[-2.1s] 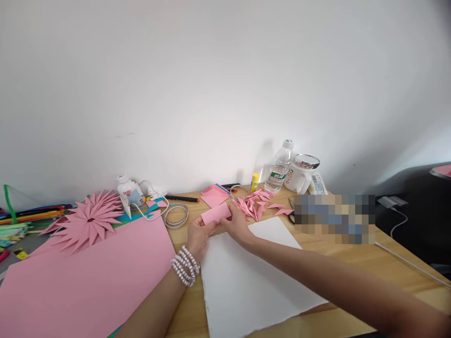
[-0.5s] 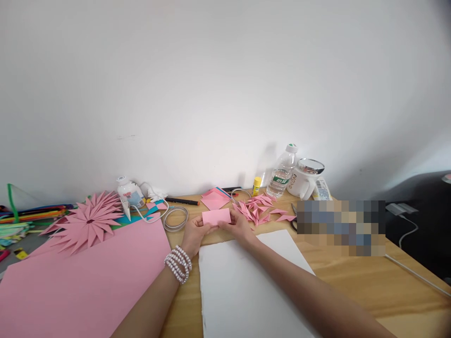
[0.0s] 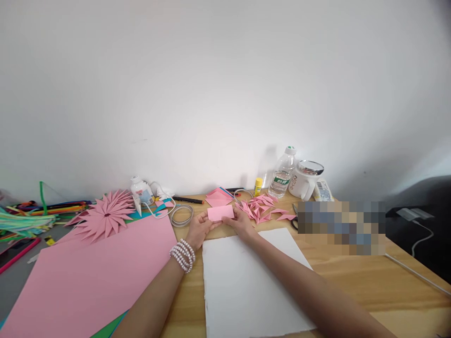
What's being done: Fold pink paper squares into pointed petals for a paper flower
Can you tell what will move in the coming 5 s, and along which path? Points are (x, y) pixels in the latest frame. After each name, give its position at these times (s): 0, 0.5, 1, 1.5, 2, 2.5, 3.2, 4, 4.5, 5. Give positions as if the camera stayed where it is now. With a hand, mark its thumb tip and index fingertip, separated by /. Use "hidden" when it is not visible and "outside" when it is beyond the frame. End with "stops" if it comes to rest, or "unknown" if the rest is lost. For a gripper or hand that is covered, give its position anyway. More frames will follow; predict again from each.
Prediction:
right hand: (223, 219)/(224, 214) (222, 218)/(224, 214) (222, 217)/(225, 213) (225, 216)/(229, 207) (225, 221)/(231, 208) (229, 217)/(231, 205) (226, 216)/(226, 214) (220, 226)/(222, 215) (228, 214)/(227, 217) (227, 213)/(228, 208)

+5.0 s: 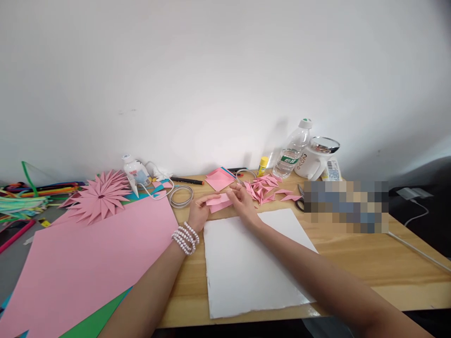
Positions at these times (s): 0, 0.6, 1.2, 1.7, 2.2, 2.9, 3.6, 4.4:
small pink paper square: (219, 202) (221, 202) (222, 202) (223, 204) (222, 207) (223, 210) stops
left hand: (213, 205)/(220, 196) (220, 199)/(225, 203) (222, 201)/(225, 200) (222, 200)/(226, 200) (222, 200)/(225, 201) (224, 203)/(227, 206) (226, 206)/(227, 211) (225, 204)/(229, 213)
right hand: (228, 194)/(228, 189) (226, 197)/(229, 187) (228, 194)/(227, 189) (227, 196)/(228, 190) (225, 197)/(227, 192) (224, 198)/(222, 196) stops

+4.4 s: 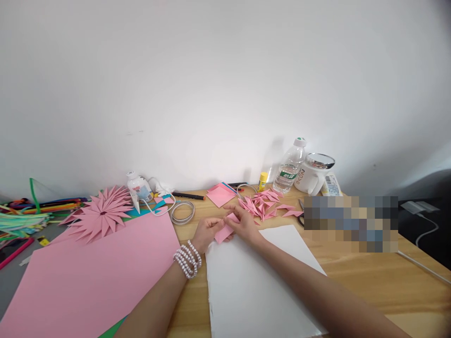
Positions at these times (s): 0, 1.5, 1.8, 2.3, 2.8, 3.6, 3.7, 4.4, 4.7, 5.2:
small pink paper square: (226, 228) (223, 227) (225, 227) (226, 225) (227, 218) (229, 216) (230, 216) (228, 218) (224, 218) (217, 210)
left hand: (228, 221)/(232, 231) (224, 221)/(229, 229) (224, 225)/(230, 228) (222, 229)/(234, 220) (217, 213)/(227, 216) (226, 223)/(228, 207) (226, 223)/(228, 209) (228, 224)/(228, 212) (218, 214)/(221, 215) (214, 212)/(216, 209)
right hand: (227, 219)/(225, 209) (228, 214)/(228, 208) (226, 215)/(227, 209) (228, 212)/(231, 206) (233, 207)/(236, 203) (234, 208)/(237, 202) (234, 208)/(237, 202) (234, 209)/(232, 206) (233, 207)/(230, 207) (217, 231)/(219, 217)

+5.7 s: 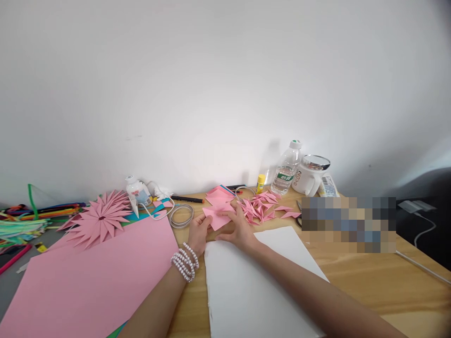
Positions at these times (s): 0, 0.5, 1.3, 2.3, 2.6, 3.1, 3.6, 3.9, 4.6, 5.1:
left hand: (215, 216)/(217, 214) (217, 216)/(220, 215) (220, 219)/(220, 215) (220, 220)/(221, 217) (220, 220)/(221, 218) (220, 220)/(218, 219) (222, 222)/(221, 222) (223, 223)/(221, 227) (227, 228)/(226, 231) (223, 222)/(224, 223)
right hand: (217, 237)/(218, 217) (218, 229)/(221, 224) (223, 221)/(230, 200) (223, 221)/(227, 208) (223, 221)/(226, 211) stops

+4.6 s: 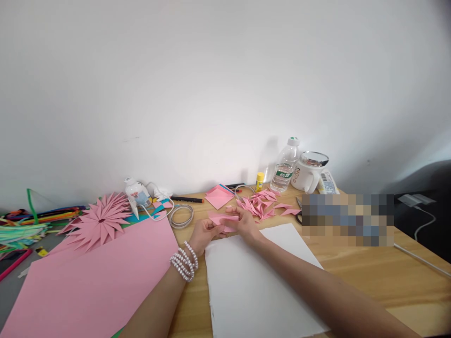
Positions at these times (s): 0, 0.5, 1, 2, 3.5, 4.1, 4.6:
small pink paper square: (223, 221) (223, 220) (223, 219) (222, 216) (213, 213) (216, 213) (220, 212)
left hand: (227, 227)/(226, 230) (222, 221)/(224, 222) (220, 219)/(221, 222) (221, 223)/(219, 218) (209, 212)/(209, 213) (215, 216)/(214, 212) (219, 218)/(220, 216)
right hand: (222, 222)/(227, 213) (223, 220)/(228, 211) (224, 226)/(226, 211) (224, 220)/(227, 209) (222, 227)/(216, 218) (219, 227)/(220, 226) (221, 223)/(228, 216)

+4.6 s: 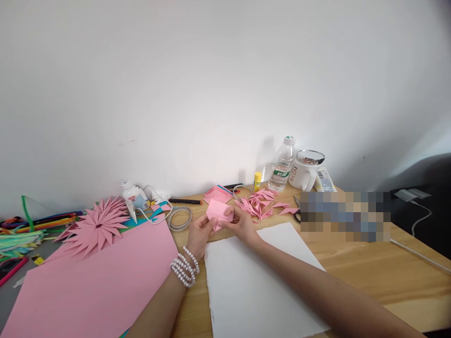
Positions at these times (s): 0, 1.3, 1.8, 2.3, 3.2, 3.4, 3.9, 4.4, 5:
left hand: (217, 219)/(219, 217) (221, 220)/(222, 223) (223, 224)/(222, 225) (223, 222)/(223, 228) (225, 226)/(225, 226) (225, 226)/(225, 226) (225, 224)/(223, 224) (223, 224)/(221, 224) (220, 222)/(216, 229)
right hand: (220, 224)/(227, 216) (222, 219)/(227, 216) (223, 219)/(227, 214) (223, 219)/(227, 214) (222, 220)/(226, 215) (223, 220)/(226, 216) (223, 224)/(228, 199) (225, 219)/(231, 201) (228, 214)/(233, 201)

